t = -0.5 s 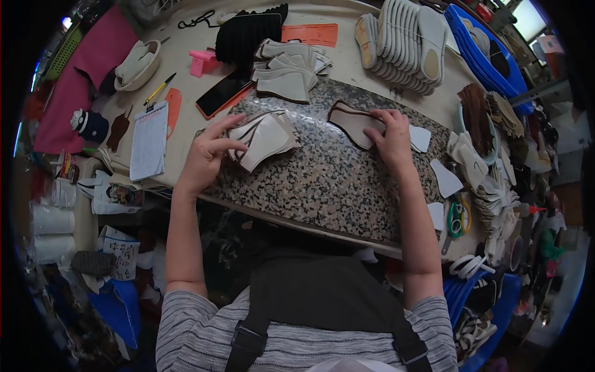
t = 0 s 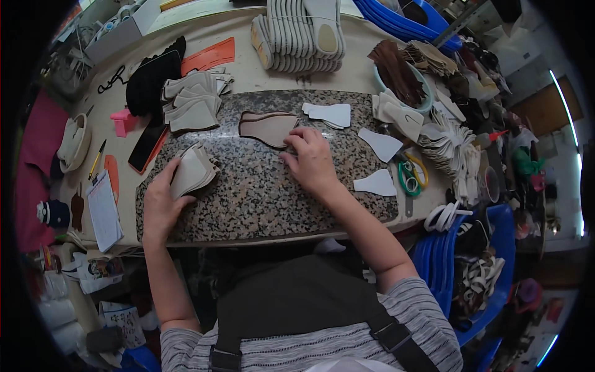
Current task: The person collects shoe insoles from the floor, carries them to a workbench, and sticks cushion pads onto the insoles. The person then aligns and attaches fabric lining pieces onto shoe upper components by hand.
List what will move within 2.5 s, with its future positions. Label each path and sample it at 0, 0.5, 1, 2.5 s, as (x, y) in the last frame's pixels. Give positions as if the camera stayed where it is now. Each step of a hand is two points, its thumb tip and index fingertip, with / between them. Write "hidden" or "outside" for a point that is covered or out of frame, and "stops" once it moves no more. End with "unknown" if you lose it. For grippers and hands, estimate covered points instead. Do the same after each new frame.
single tan shoe upper: hidden hidden (269, 121) (282, 201)
stack of white lining pieces: (328, 114) (325, 121) (327, 138) (324, 161)
left hand: (192, 203)/(177, 161) (259, 146)/(265, 124) (259, 140)/(264, 129) (305, 225)/(316, 227)
right hand: (286, 155)/(288, 141) (332, 127)/(340, 114) (335, 148)/(339, 143) (316, 230)/(321, 225)

